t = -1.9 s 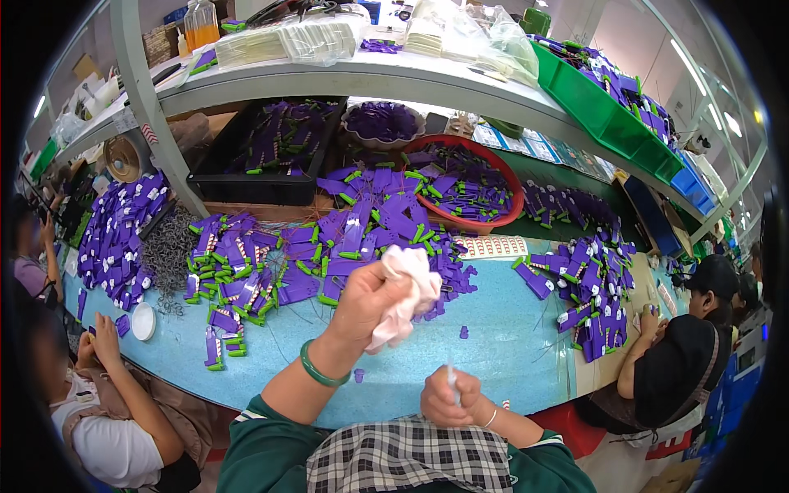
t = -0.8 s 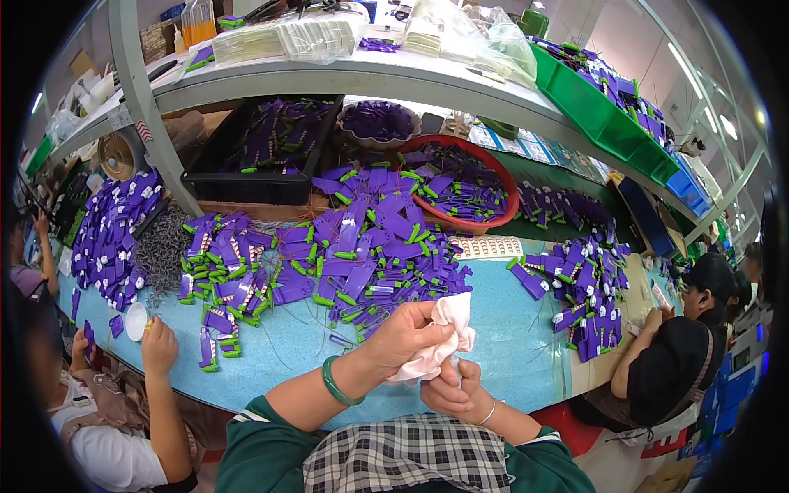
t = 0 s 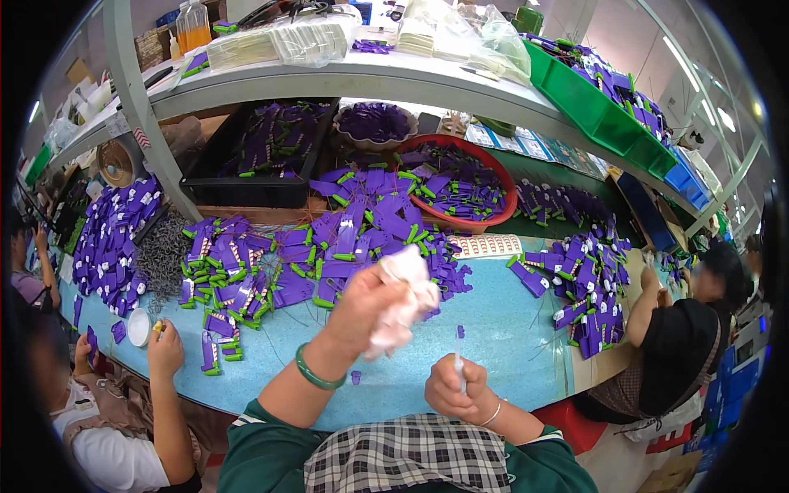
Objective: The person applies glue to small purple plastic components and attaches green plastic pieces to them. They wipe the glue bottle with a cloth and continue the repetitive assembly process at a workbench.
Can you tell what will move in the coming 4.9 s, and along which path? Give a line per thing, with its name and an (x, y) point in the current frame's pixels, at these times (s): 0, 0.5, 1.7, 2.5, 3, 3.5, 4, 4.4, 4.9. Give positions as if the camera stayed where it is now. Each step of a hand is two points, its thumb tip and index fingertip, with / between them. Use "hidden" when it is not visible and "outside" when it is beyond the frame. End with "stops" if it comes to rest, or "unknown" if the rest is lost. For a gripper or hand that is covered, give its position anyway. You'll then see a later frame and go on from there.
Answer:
pale pink cloth: (404, 296) (440, 340) (385, 274) (445, 336) (446, 340) (390, 283) (439, 348) (373, 285) (336, 125)
small white glue bottle: (460, 373) (463, 367) (453, 389) (464, 365) (458, 367) (453, 385) (458, 369) (455, 366) (449, 356)
left hand: (402, 285)/(418, 272) (445, 332)/(463, 320) (384, 264)/(397, 260) (438, 296)/(467, 319) (449, 321)/(460, 325) (378, 258)/(390, 256) (448, 325)/(458, 324) (356, 245)/(363, 246) (364, 146)/(374, 134)
right hand: (469, 367)/(456, 390) (472, 353)/(460, 376) (459, 382)/(451, 402) (473, 353)/(462, 374) (468, 354)/(455, 376) (460, 378)/(450, 400) (466, 353)/(456, 375) (467, 358)/(442, 364) (447, 361)/(430, 340)

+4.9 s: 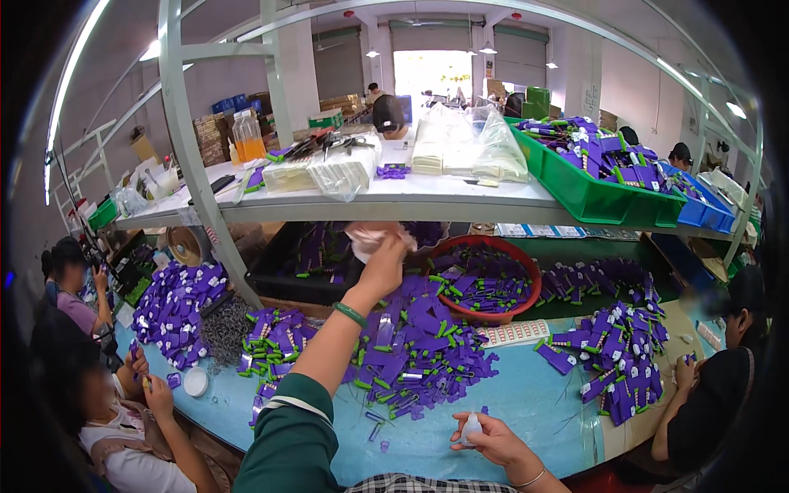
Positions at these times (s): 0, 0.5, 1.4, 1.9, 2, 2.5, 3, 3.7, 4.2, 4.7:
pale pink cloth: (377, 238) (403, 260) stops
small white glue bottle: (471, 430) (492, 245) (436, 169) stops
purple plastic plate with green end: hidden hidden hidden hidden hidden hidden (272, 355) (288, 398) (331, 378) hidden
left hand: (399, 257)/(406, 246) (414, 388)/(422, 378) (407, 383)/(413, 377) (321, 345)/(322, 338) (326, 356)/(327, 351) (337, 377)/(337, 363) (264, 350)/(280, 347) (295, 400)/(292, 389) (338, 385)/(337, 379) (324, 375)/(327, 369)
right hand: (468, 434)/(456, 417) (490, 250)/(485, 233) (481, 341)/(474, 347) (484, 466)/(474, 469) (487, 465)/(476, 468) (484, 464)/(474, 468) (393, 458)/(375, 450) (345, 374)/(345, 369) (377, 400)/(370, 383) (401, 435)/(388, 427)

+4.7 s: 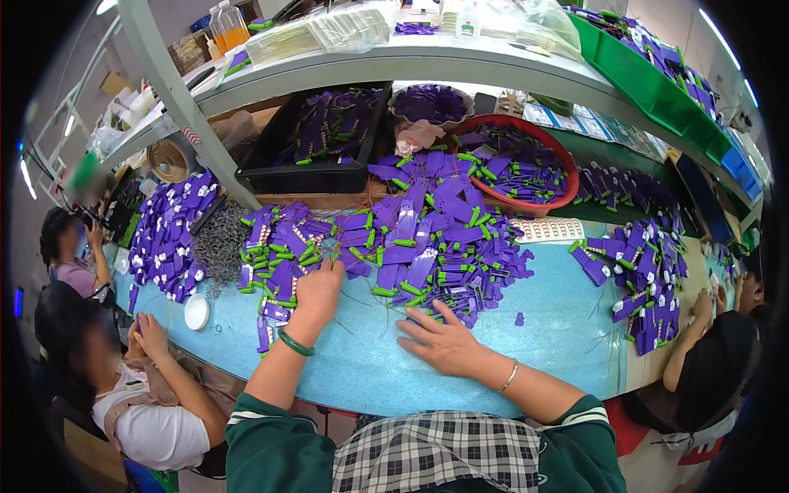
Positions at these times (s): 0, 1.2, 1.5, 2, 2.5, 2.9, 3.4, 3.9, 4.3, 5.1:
purple plastic plate with green end: hidden (492, 342) (463, 307) (462, 335) (456, 350) (452, 340) (451, 338) (456, 345) (456, 348) (428, 347)
red and white sticker sheet: (547, 229) (538, 231) (553, 229) (523, 352) (516, 359) (532, 295) (524, 251) stops
red and white sticker sheet: hidden hidden hidden hidden hidden (510, 354) (501, 345) (513, 362) (516, 365) (495, 366)
left hand: (331, 280)/(334, 273) (499, 350)/(505, 347) (473, 310)/(479, 308) (479, 340)/(479, 337) (474, 351)/(474, 351) (469, 343)/(467, 344) (468, 342)/(467, 342) (475, 350)/(475, 347) (476, 356)/(474, 353) (452, 350)/(449, 352)
right hand: (425, 348)/(410, 339) (542, 243)/(537, 229) (558, 241)/(558, 241) (506, 380)/(514, 369) (493, 354)/(505, 334) (528, 281)/(529, 278) (494, 344)/(497, 328) (480, 356)/(485, 344) (487, 360)/(495, 354) (534, 380)/(546, 367)

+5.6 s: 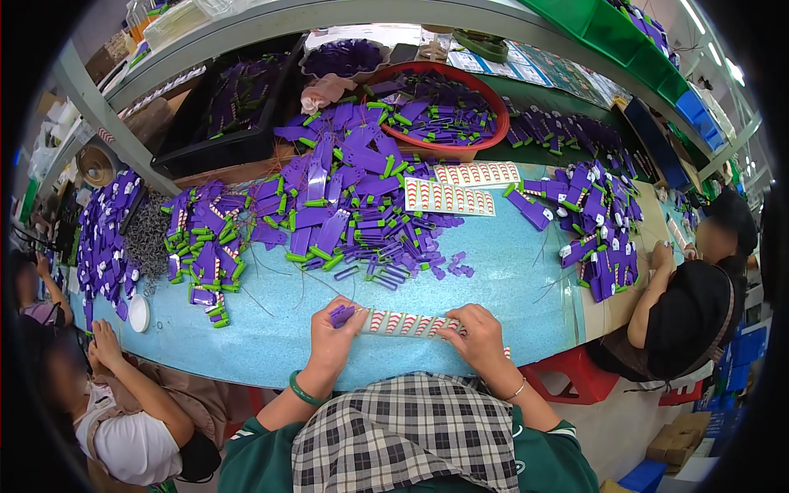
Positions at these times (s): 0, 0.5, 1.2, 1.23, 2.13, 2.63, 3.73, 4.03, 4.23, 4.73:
purple plastic plate with green end: (341, 317) (345, 319) (380, 325) (380, 326) (371, 311) (390, 303) (394, 305) stops
red and white sticker sheet: (413, 324) (414, 325) (434, 346) stops
left hand: (367, 314)/(365, 318) (369, 316)/(364, 320) (396, 326)/(405, 331) (395, 327)/(404, 332) (387, 319)/(390, 313) (399, 308)/(405, 295) (400, 323)/(407, 295) (402, 320)/(409, 301) (401, 321)/(408, 302) (411, 329)/(415, 310)
right hand: (441, 331)/(450, 319) (456, 332)/(470, 334) (403, 330)/(405, 321) (402, 331)/(404, 323) (422, 318)/(420, 309) (420, 317)/(423, 312) (410, 319)/(416, 316) (410, 321)/(416, 318) stops

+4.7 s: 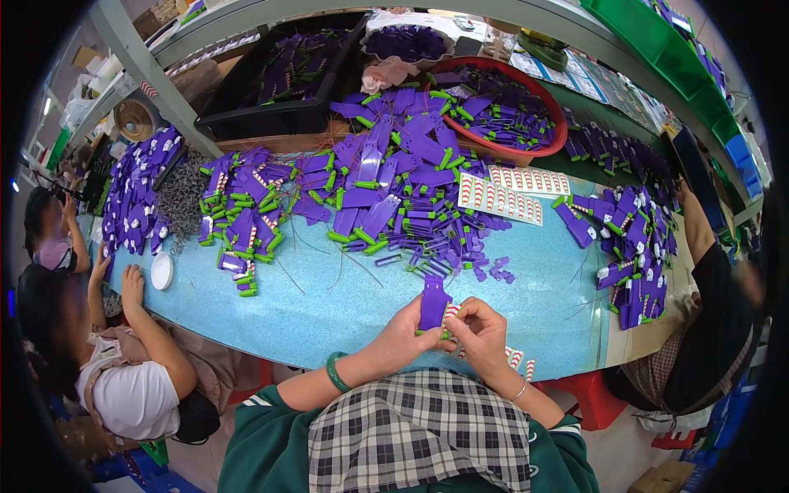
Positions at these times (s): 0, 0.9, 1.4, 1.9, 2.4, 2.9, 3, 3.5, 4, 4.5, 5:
purple plastic plate with green end: (434, 306) (446, 334) (444, 327) (446, 342) (442, 344) (494, 294) (495, 291) (448, 306) (463, 309) (462, 312) (445, 343)
red and white striped sticker: (450, 316) (433, 338) (450, 318) (451, 325) (452, 333) (505, 296) (505, 292) (457, 303) (471, 305) (476, 312) (452, 303)
narrow purple clip with green tip: hidden hidden hidden hidden hidden hidden hidden (432, 323) (446, 327) (439, 301) (448, 336)
left hand: (445, 327)/(452, 308) (451, 322)/(442, 359) (431, 333)/(440, 331) (431, 350)/(433, 354) (427, 347)/(434, 346) (433, 295)/(431, 286) (415, 285)/(417, 276) (433, 319)/(439, 301) (445, 319)/(451, 306) (436, 312)/(436, 299) (442, 340)/(445, 330)
right hand: (445, 321)/(453, 320) (441, 325)/(430, 325) (458, 315)/(447, 307) (450, 322)/(452, 328) (448, 358)/(454, 384) (490, 306)/(490, 298) (490, 307)/(489, 291) (450, 328)/(443, 313) (466, 328)/(459, 313) (469, 325)/(471, 306) (461, 350)/(455, 331)

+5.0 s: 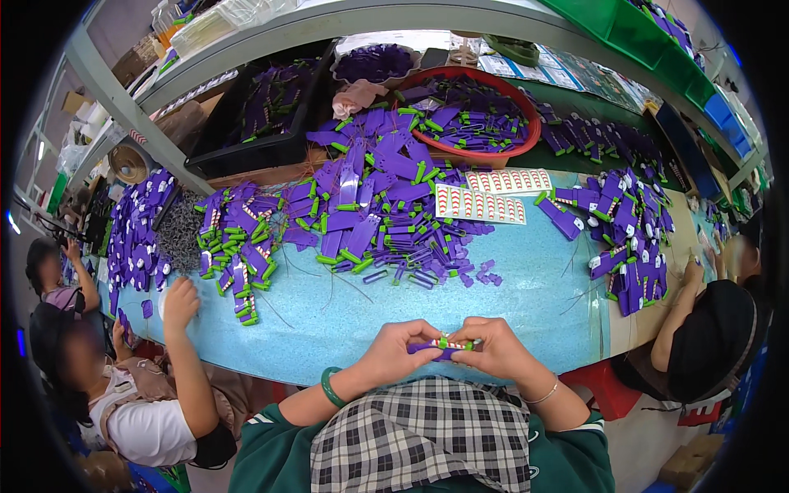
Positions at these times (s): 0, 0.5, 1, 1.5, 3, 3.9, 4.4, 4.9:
purple plastic plate with green end: (438, 350) (436, 345) (366, 286) (444, 329) (533, 299) (557, 277) stops
red and white striped sticker: (441, 311) (412, 303) (379, 293) hidden hidden (566, 278) stops
small purple plastic cap: hidden (498, 280) (498, 276) (453, 322) hidden hidden hidden hidden
purple plastic plate with green end: (360, 239) (360, 239) (360, 239) (360, 239) (363, 231) (411, 316) stops
red and white striped sticker: hidden hidden hidden hidden hidden hidden (445, 340) (439, 314)
left hand: (436, 348)/(438, 338) (438, 354)/(436, 346) (371, 288)/(375, 278) (447, 341)/(447, 331) (377, 260)/(368, 242) (420, 328)/(427, 321) (418, 325)/(426, 318) (429, 325)/(433, 319)
right hand: (455, 356)/(447, 338) (448, 352)/(450, 342) (504, 283)/(500, 279) (455, 330)/(464, 319) (532, 281)/(538, 265) (440, 337)/(439, 334) (449, 339)/(449, 335) (439, 326)/(441, 306)

